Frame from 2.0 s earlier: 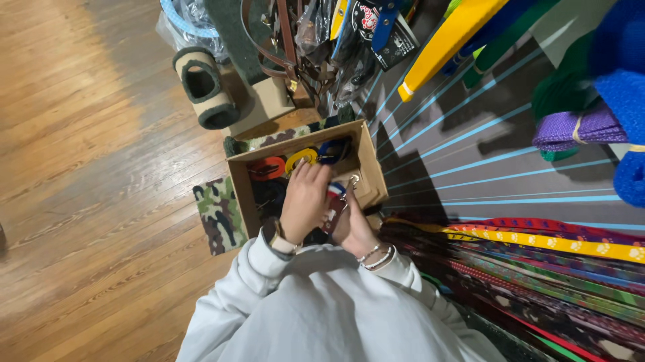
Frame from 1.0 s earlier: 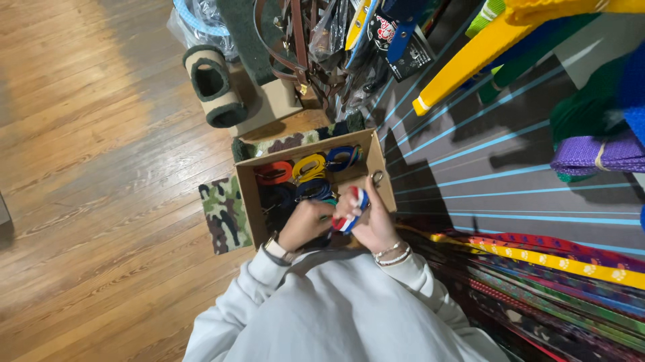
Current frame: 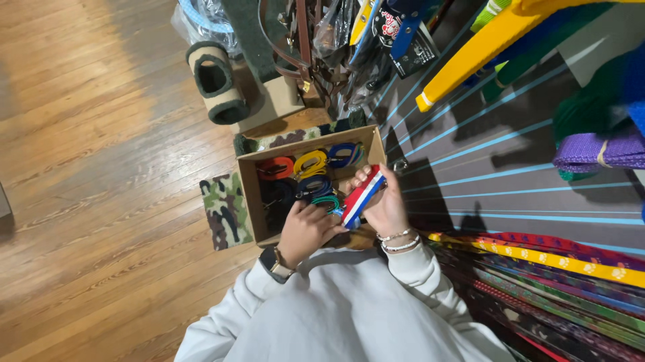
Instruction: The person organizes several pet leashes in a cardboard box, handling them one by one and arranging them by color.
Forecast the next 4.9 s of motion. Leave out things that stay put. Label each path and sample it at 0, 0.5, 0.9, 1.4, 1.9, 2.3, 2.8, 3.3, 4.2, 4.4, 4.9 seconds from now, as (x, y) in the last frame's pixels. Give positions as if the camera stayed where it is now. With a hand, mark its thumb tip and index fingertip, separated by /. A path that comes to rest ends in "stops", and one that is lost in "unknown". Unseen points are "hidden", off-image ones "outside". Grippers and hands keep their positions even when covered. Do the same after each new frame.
red, white and blue striped leash: (362, 197) (358, 205) (360, 209) (332, 215) (368, 187) (364, 194) (368, 196) (345, 191) (350, 203) (343, 202) (332, 196)
left hand: (346, 227)/(332, 222) (349, 230)/(337, 229) (341, 244)/(334, 242) (325, 180)/(344, 174) (346, 240)/(345, 205) (317, 200)/(343, 207) (345, 201)/(351, 198) (341, 182)/(350, 153) (344, 217)/(317, 153) (349, 228)/(343, 163) (340, 216)/(331, 175)
right hand: (381, 162)/(368, 171) (374, 170)/(352, 195) (387, 170)/(361, 193) (348, 189)/(321, 211) (369, 177)/(367, 152) (417, 164)/(387, 171) (413, 159)/(377, 183) (357, 172)/(332, 197) (343, 193)/(342, 188) (325, 213)/(332, 207) (339, 212)/(335, 189)

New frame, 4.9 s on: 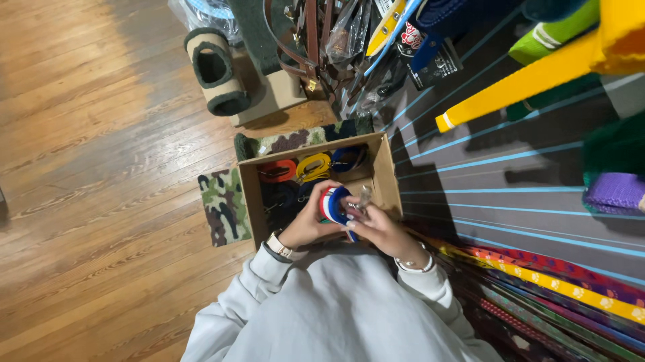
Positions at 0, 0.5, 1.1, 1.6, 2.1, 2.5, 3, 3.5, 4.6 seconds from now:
red, white and blue striped leash: (338, 206) (336, 193) (350, 187) (342, 188) (341, 186) (342, 182) (353, 178) stops
light blue and white striped leash: (351, 227) (351, 227) (351, 227) (351, 227) (351, 227) (351, 227) (347, 221) (354, 226) (367, 207)
left hand: (345, 228)/(337, 184) (346, 214)/(328, 178) (300, 228)/(297, 196) (291, 224)/(291, 206) (290, 222)/(289, 207) (291, 220)/(289, 206) (293, 219)/(292, 207) (356, 237)/(355, 233) (361, 238)/(355, 230)
right hand: (345, 225)/(341, 200) (342, 214)/(338, 192) (369, 200)/(355, 175) (351, 181)/(348, 176) (350, 171)/(350, 171) (350, 177)/(348, 173) (341, 202)/(354, 205) (358, 204)/(351, 197) (390, 177)/(366, 196)

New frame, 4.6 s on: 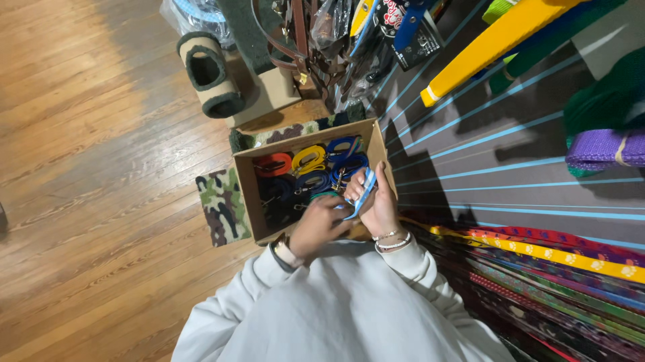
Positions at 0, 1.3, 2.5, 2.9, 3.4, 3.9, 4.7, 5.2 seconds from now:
light blue and white striped leash: (363, 193) (375, 187) (360, 200) (354, 209) (369, 187) (378, 190) (359, 198) (363, 186)
left hand: (358, 223)/(352, 216) (356, 204)/(356, 205) (360, 185)/(366, 173) (348, 194)/(345, 187) (345, 232)/(340, 209) (360, 217)/(360, 219) (359, 174)/(363, 167) (352, 206)/(360, 199)
right hand: (383, 161)/(361, 181) (390, 163)/(365, 173) (363, 182)/(345, 194) (355, 204)/(343, 218) (359, 194)/(356, 179) (415, 167)/(384, 184) (377, 177)/(342, 202) (370, 164)/(352, 177)

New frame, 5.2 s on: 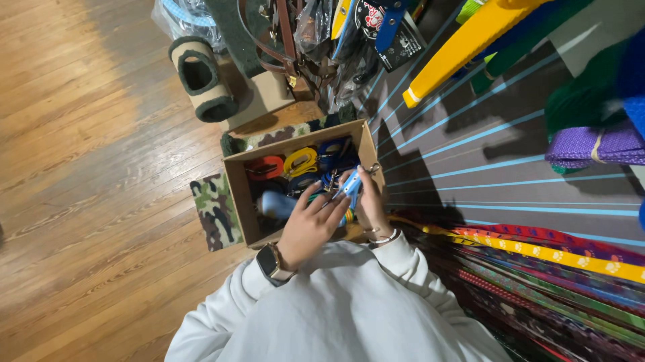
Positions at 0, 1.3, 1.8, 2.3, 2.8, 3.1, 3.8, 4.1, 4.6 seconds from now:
light blue and white striped leash: (351, 188) (349, 197) (334, 191) (320, 183) (329, 174) (338, 181) (353, 190) (354, 191) hidden
left hand: (341, 208)/(348, 201) (355, 227)/(355, 168) (343, 213)/(343, 161) (310, 198)/(313, 159) (341, 188)/(338, 172) (345, 198)/(342, 179) (347, 197)/(344, 188) (352, 184)/(347, 185) (332, 175)/(333, 179)
right hand: (359, 166)/(342, 179) (352, 182)/(336, 199) (349, 202)/(349, 185) (354, 203)/(355, 205) (359, 191)/(358, 181) (352, 172)/(349, 167) (353, 166)/(354, 168) (352, 167)/(353, 169) (353, 182)/(353, 187)

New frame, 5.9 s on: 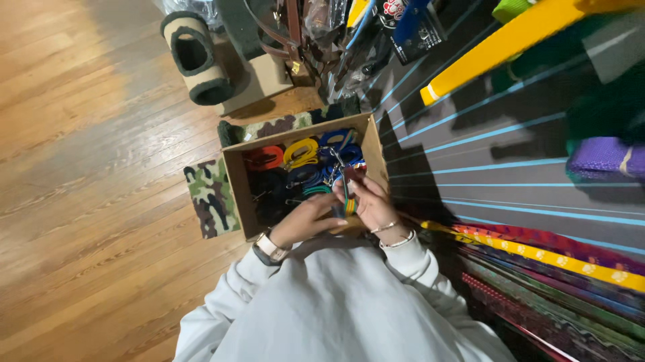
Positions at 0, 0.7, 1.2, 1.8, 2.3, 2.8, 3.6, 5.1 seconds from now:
green and yellow striped leash: (350, 204) (329, 182) (350, 195) (354, 202) (347, 205) (355, 198) (345, 203) (342, 201)
left hand: (349, 222)/(346, 204) (322, 177)/(333, 161) (337, 232)/(319, 222) (335, 208)/(341, 206) (339, 197)/(346, 190) (353, 232)/(340, 225) (340, 190)/(348, 183) (326, 198)/(327, 205)
right hand: (351, 183)/(347, 175) (339, 187)/(327, 211) (375, 166)/(359, 178) (376, 183)/(351, 217) (370, 176)/(338, 194) (375, 173)/(349, 194) (368, 176)/(340, 188) (370, 172)/(338, 202)

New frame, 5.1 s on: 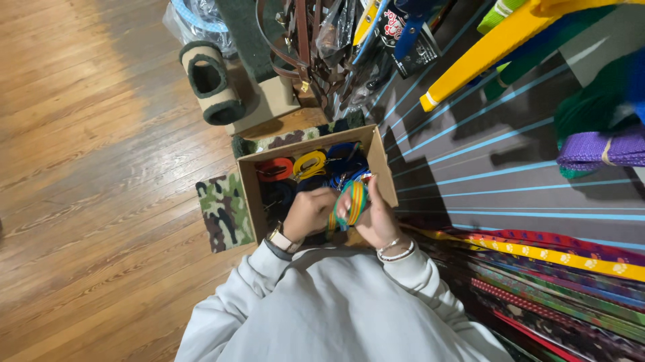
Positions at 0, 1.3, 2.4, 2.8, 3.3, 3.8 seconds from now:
green and yellow striped leash: (352, 204) (329, 183) (290, 202) (279, 209) (285, 211) (273, 214)
left hand: (335, 202)/(337, 208) (322, 210)/(317, 209) (305, 221)/(290, 187) (298, 227)/(258, 183) (235, 234)/(219, 209) (235, 235)/(222, 217)
right hand: (378, 175)/(348, 203) (328, 185)/(327, 183) (306, 214)/(301, 199) (276, 226)/(277, 184) (296, 226)/(277, 200) (270, 228)/(282, 222)

